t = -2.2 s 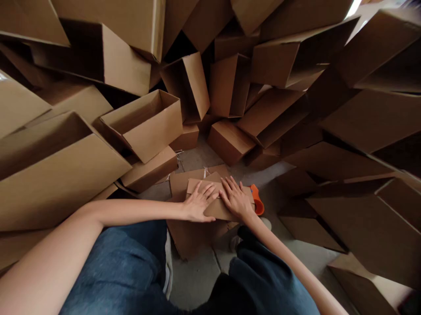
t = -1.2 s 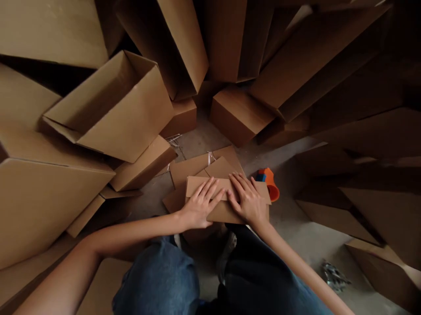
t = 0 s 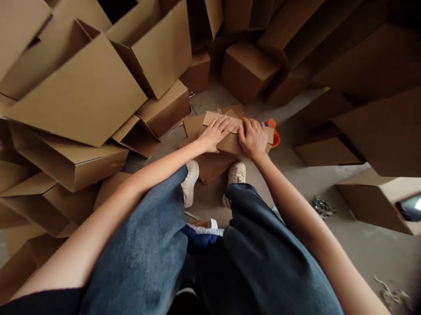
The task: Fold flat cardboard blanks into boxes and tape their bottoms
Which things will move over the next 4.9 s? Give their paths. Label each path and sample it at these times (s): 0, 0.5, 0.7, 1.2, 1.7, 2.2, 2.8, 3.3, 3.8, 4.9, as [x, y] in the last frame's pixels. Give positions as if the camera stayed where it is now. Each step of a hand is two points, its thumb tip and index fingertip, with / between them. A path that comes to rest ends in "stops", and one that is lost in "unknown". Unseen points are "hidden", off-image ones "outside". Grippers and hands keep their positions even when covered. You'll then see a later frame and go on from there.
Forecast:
left hand: [224, 156]/[236, 124] [224, 147]/[236, 119] [223, 146]/[236, 120] [222, 150]/[238, 121] [221, 152]/[238, 121] stops

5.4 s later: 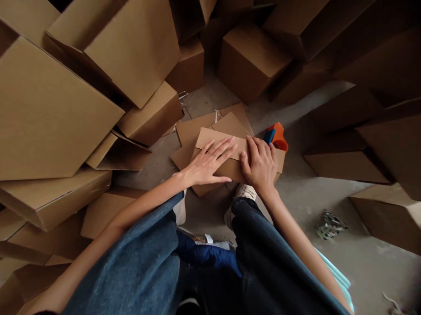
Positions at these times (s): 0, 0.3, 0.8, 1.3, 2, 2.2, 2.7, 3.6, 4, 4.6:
small brown cardboard box: [239, 157] [236, 158] [236, 157] [218, 160] [217, 162] [217, 162] [217, 161] [215, 160] stops
left hand: [231, 178]/[238, 143] [213, 148]/[197, 122] [210, 140]/[198, 121] [199, 154]/[183, 126] [197, 154]/[179, 129] [199, 152]/[182, 129] [199, 151]/[183, 129] [199, 149]/[185, 130] stops
right hand: [242, 152]/[246, 136] [246, 153]/[253, 132] [286, 146]/[271, 147] unknown

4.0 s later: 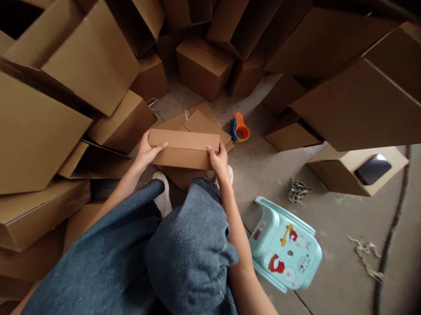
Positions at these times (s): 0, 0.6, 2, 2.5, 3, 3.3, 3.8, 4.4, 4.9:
left hand: [168, 143]/[154, 129] [166, 143]/[154, 127] [161, 145]/[158, 133] [164, 144]/[153, 124] [199, 128]/[201, 115] [193, 129]/[195, 117] [187, 130]/[192, 119] [190, 127]/[192, 127] [187, 126]/[191, 128]
right hand: [207, 145]/[216, 137] [208, 145]/[215, 138] [210, 144]/[224, 139] [209, 144]/[225, 141] [209, 146]/[222, 141] [209, 134]/[223, 115] [193, 130]/[193, 114] [195, 127]/[194, 129] [195, 128]/[195, 131]

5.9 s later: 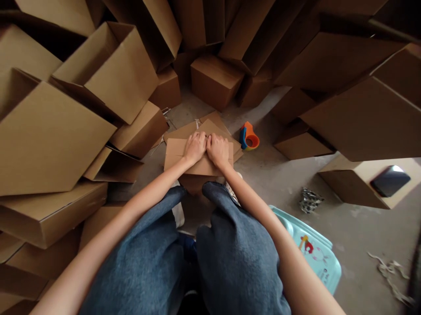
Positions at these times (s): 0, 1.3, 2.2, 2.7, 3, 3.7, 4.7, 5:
orange and blue tape dispenser: [249, 137] [249, 137] [249, 137] [249, 138] [254, 136] [247, 140] [225, 153] [226, 153]
left hand: [206, 137]/[206, 139] [206, 152]/[208, 137] [209, 152]/[208, 137] [209, 151]/[209, 136] [209, 152]/[208, 136] [214, 151]/[206, 136] [208, 151]/[207, 136] [209, 152]/[206, 136]
right hand: [210, 137]/[209, 141] [212, 137]/[212, 137] [250, 149]/[253, 145] [243, 144]/[245, 142] [262, 131]/[257, 135] [246, 153]/[247, 144] [231, 163]/[229, 145] [230, 161]/[232, 147]

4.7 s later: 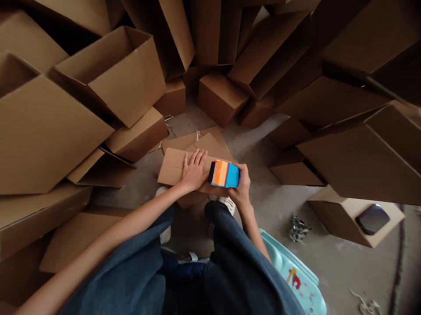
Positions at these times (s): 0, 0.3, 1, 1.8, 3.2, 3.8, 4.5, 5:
orange and blue tape dispenser: [224, 174] [225, 174] [234, 175] [235, 175] [211, 170] stops
left hand: [206, 168]/[208, 152] [207, 168]/[207, 151] [208, 172]/[207, 152] [208, 172]/[207, 153] [190, 163]/[192, 153] [173, 154]/[176, 156] [184, 153]/[186, 156] [192, 155]/[195, 172]
right hand: [229, 184]/[230, 167] [228, 183]/[232, 169] [229, 178]/[238, 172] [229, 179]/[240, 174] [209, 176]/[215, 165] [206, 176]/[215, 166] stops

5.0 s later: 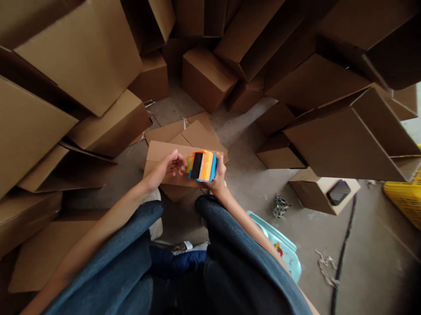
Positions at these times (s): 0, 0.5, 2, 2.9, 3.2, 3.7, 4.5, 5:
orange and blue tape dispenser: [202, 166] [202, 166] [201, 170] [205, 170] [201, 173] [200, 172] [189, 171] [191, 169]
left hand: [180, 149]/[184, 168] [180, 151]/[184, 168] [183, 158]/[181, 162] [177, 155]/[174, 160] [172, 155]/[169, 161] [172, 156]/[168, 159] [159, 154]/[156, 157] [143, 150]/[142, 153]
right hand: [197, 173]/[207, 158] [198, 172]/[208, 160] [200, 173]/[208, 162] [199, 175]/[211, 163] [198, 176]/[208, 165] [196, 177]/[207, 164] [195, 177]/[198, 158] [203, 174]/[201, 154]

